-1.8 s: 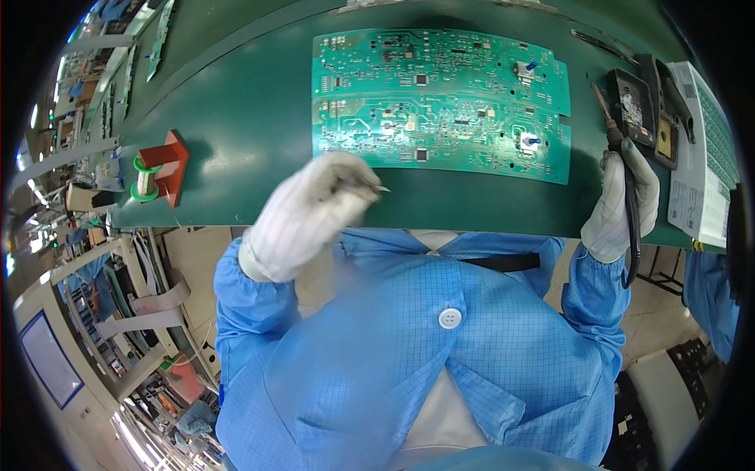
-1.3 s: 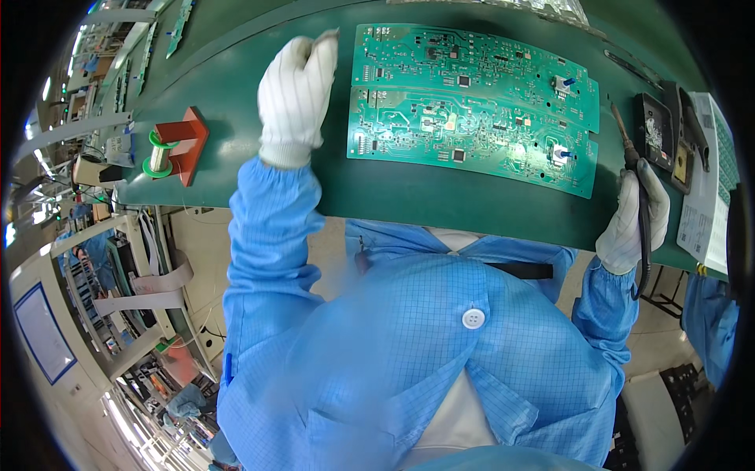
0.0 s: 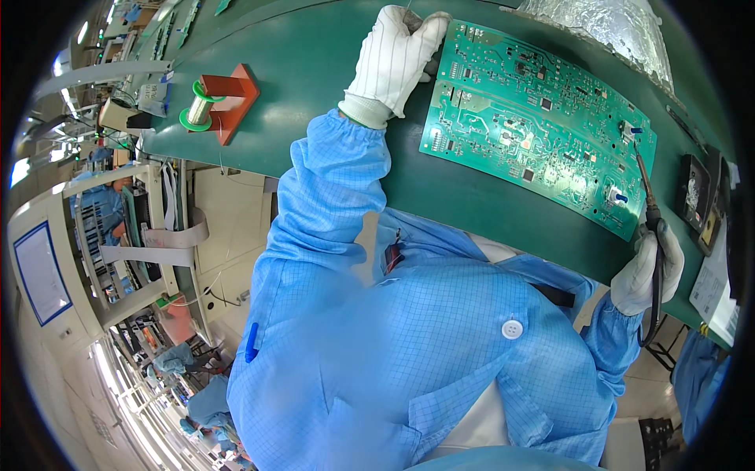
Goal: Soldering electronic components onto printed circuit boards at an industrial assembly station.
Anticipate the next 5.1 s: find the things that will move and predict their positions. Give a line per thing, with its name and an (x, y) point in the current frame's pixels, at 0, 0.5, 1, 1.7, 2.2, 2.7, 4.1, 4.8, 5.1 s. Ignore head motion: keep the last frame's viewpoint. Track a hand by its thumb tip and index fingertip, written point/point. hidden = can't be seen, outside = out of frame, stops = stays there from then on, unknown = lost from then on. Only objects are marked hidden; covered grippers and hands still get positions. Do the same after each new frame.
green circuit board with blue knob: (557, 87) (558, 90) (557, 116) (582, 128) (582, 132) (584, 134) (549, 223) (544, 225) (541, 226)
green circuit board with blue knob: (537, 153) (537, 155) (538, 187) (542, 195) (554, 201) (559, 181) (557, 173) (566, 173) (568, 162)
soldering iron: (655, 224) (659, 224) (684, 232) hidden (728, 213) stops
solder wire: (412, 7) (419, 10) (408, 37) hidden hidden hidden hidden hidden hidden
left hand: (425, 37)/(423, 33) (443, 43)/(444, 40) (442, 86)/(421, 66) (419, 82)/(402, 64) (441, 85)/(415, 72) (431, 89)/(384, 75) (465, 126)/(466, 102) (458, 120)/(447, 87) (474, 116)/(456, 80)
right hand: (652, 238)/(662, 223) (657, 240)/(667, 227) (681, 244)/(688, 236) unknown

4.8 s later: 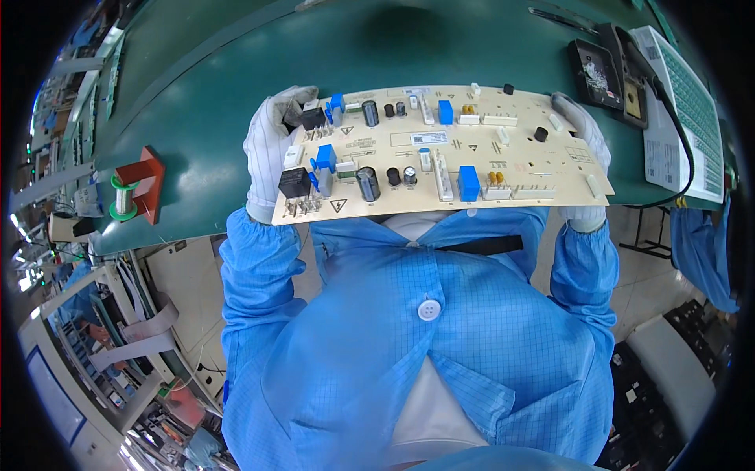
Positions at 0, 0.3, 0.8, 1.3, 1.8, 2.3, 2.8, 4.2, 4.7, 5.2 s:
green circuit board with blue knob: (442, 177) (446, 179) (448, 168) (427, 182) (289, 186) (164, 141) (163, 18) outside stops
green circuit board with blue knob: (436, 118) (447, 99) (444, 89) (520, 146) (477, 103) (558, 77) hidden (209, 6) stops
green double circuit board panel: hidden hidden hidden hidden hidden hidden hidden (619, 34) (444, 110) (418, 102)
left hand: (325, 118)/(306, 94) (332, 108)/(307, 84) (329, 103)/(308, 82) (164, 130)/(158, 163) (335, 335)/(122, 430) (77, 65)/(58, 91) (151, 57)/(139, 63) (244, 146)/(265, 160) (315, 179)/(317, 167) (401, 203)/(376, 185)
right hand: (551, 134)/(562, 101) (557, 132)/(574, 91) (559, 129)/(572, 87) (614, 209)/(656, 190) (508, 267)/(654, 255) unknown

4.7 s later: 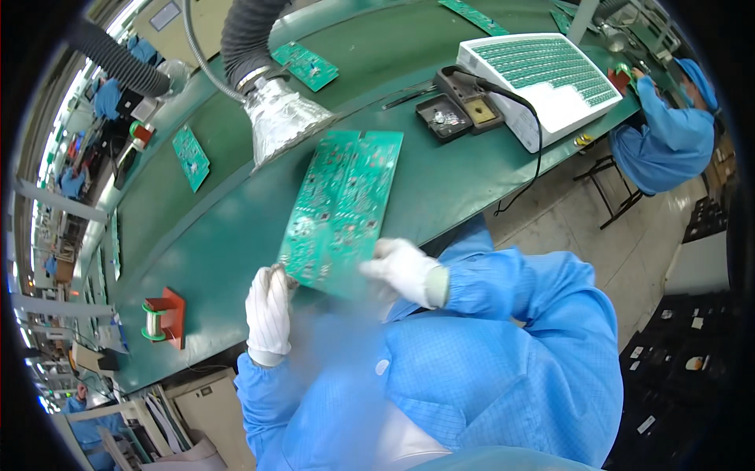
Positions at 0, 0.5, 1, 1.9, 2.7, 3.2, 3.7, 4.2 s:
green double circuit board panel: (342, 210) (333, 213) (323, 211) (318, 219) stops
rotary encoder with blue shaft: hidden hidden hidden (349, 200) (344, 164) (340, 169) stops
rotary encoder with blue shaft: hidden hidden hidden (350, 209) (345, 203) (342, 200) (366, 204) (370, 208)
left hand: (281, 278)/(282, 272) (348, 283)/(323, 274) (307, 279)/(293, 268) (351, 204)/(357, 204) (360, 201)/(350, 195) (342, 207)/(335, 196) (361, 211)/(360, 196) (366, 215)/(366, 200)
right hand: (362, 268)/(359, 271) (557, 63)/(563, 64) (561, 78)/(567, 79) (379, 218)/(378, 206) (355, 166)/(349, 154) (348, 170)/(341, 159) (343, 173)/(344, 163) (343, 173)/(344, 161)

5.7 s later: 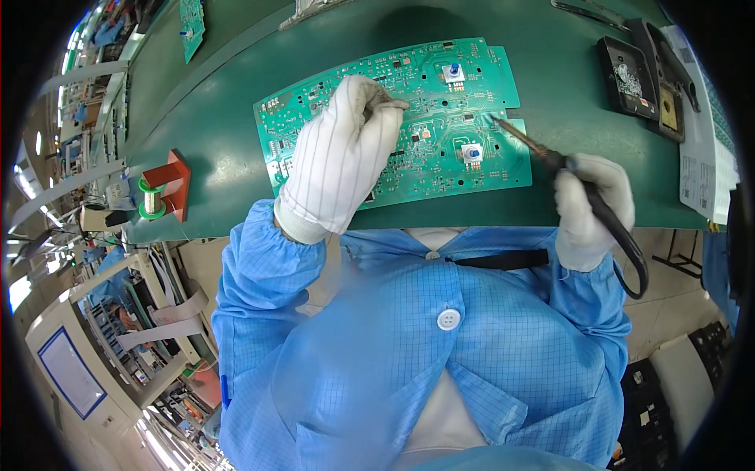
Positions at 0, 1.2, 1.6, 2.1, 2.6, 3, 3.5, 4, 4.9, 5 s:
soldering iron: (572, 174) (545, 161) (544, 159) (543, 158) (553, 160) (551, 158) (552, 160) (568, 165) (461, 195) (456, 189)
solder wire: (407, 108) (446, 60) (460, 70) (470, 78) (488, 85) (473, 60) (468, 63) (462, 70) (440, 92) (439, 93)
left hand: (386, 116)/(380, 103) (412, 64)/(402, 54) (432, 56)/(412, 50) (449, 59)/(439, 49) (462, 53)/(470, 43) (461, 68)/(450, 53) (481, 93)/(420, 71) (485, 97)/(428, 71) (413, 92)/(397, 83) (411, 93)/(397, 84)
right hand: (572, 175)/(578, 161) (527, 170)/(542, 157) (521, 167)/(540, 154) (522, 166)/(540, 153) (530, 167)/(548, 154) (529, 167)/(548, 153) (530, 170)/(546, 156) (542, 177)/(558, 163) (467, 174)/(465, 163) (465, 172)/(462, 160)

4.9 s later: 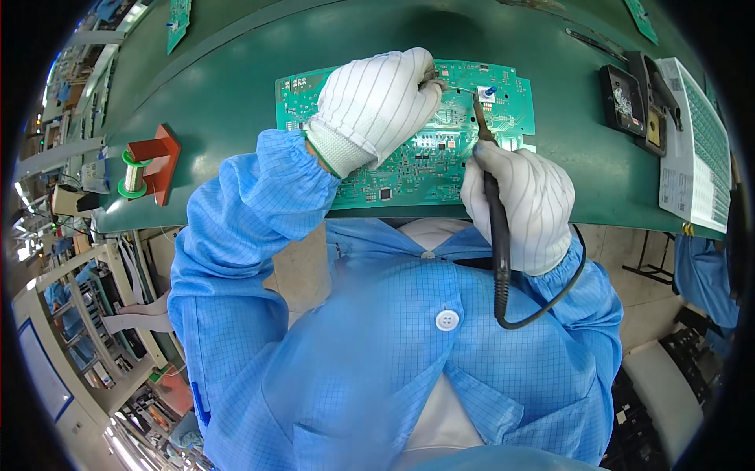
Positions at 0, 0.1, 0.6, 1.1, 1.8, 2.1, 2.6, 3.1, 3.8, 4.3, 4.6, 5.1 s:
green double circuit board panel: (410, 141) (410, 141) (410, 141) (410, 141) (410, 141) (410, 141) (410, 141) (413, 141) (417, 140) (417, 141) (426, 141) (429, 139)
soldering iron: (490, 171) (484, 167) (485, 166) (486, 166) (477, 171) (482, 169) (570, 166) (578, 161) (567, 161) (563, 163) (557, 169) (553, 170)
solder wire: (455, 88) (455, 89) (456, 91) (461, 92) (490, 55) (493, 54) (492, 57) (454, 112) (466, 112) (465, 112) (457, 112) (457, 116)
left hand: (431, 85)/(416, 76) (429, 85)/(415, 76) (428, 87)/(425, 77) (438, 91)/(437, 80) (509, 88)/(443, 64) (499, 84)/(453, 58) (472, 86)/(440, 58) (436, 111)/(423, 107) (440, 108)/(430, 101) (440, 107)/(433, 97) (436, 108)/(429, 99) (436, 117)/(430, 108)
right hand: (479, 161)/(484, 149) (477, 160)/(480, 146) (474, 154)/(479, 143) (475, 151)/(482, 140) (472, 161)/(472, 141) (473, 164)/(477, 142) (560, 166)/(569, 156) (569, 162)/(573, 147) (561, 178)/(564, 161) (552, 179)/(553, 163) (545, 184)/(549, 170) (545, 191)/(546, 171)

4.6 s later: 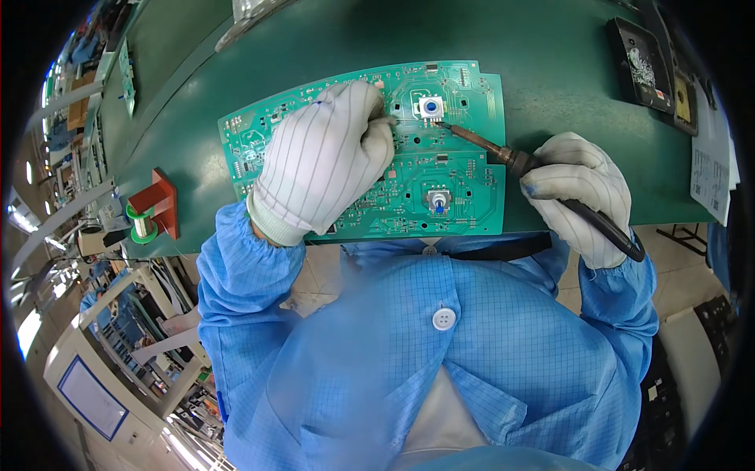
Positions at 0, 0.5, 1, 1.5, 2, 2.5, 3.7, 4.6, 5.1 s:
soldering iron: (543, 179) (537, 180) (532, 186) (527, 186) (526, 188) (523, 188) (600, 168) (548, 207) (546, 206)
solder wire: (407, 120) (410, 123) (413, 124) (413, 121) (411, 123) (415, 123) hidden (472, 104) (473, 119)
left hand: (380, 121)/(367, 113) (385, 130)/(374, 123) (387, 134)/(378, 125) (385, 129)/(376, 127) (384, 132)/(375, 128) (389, 135)/(379, 128) (308, 141)/(343, 157) (420, 93)/(421, 69) (436, 108)/(437, 86)
right hand: (528, 198)/(529, 184) (528, 207)/(524, 185) (526, 209)/(515, 189) (522, 206)/(509, 190) (521, 207)/(508, 192) (515, 206)/(502, 192) (580, 172)/(596, 152) (538, 210)/(549, 207) (535, 213)/(548, 205)

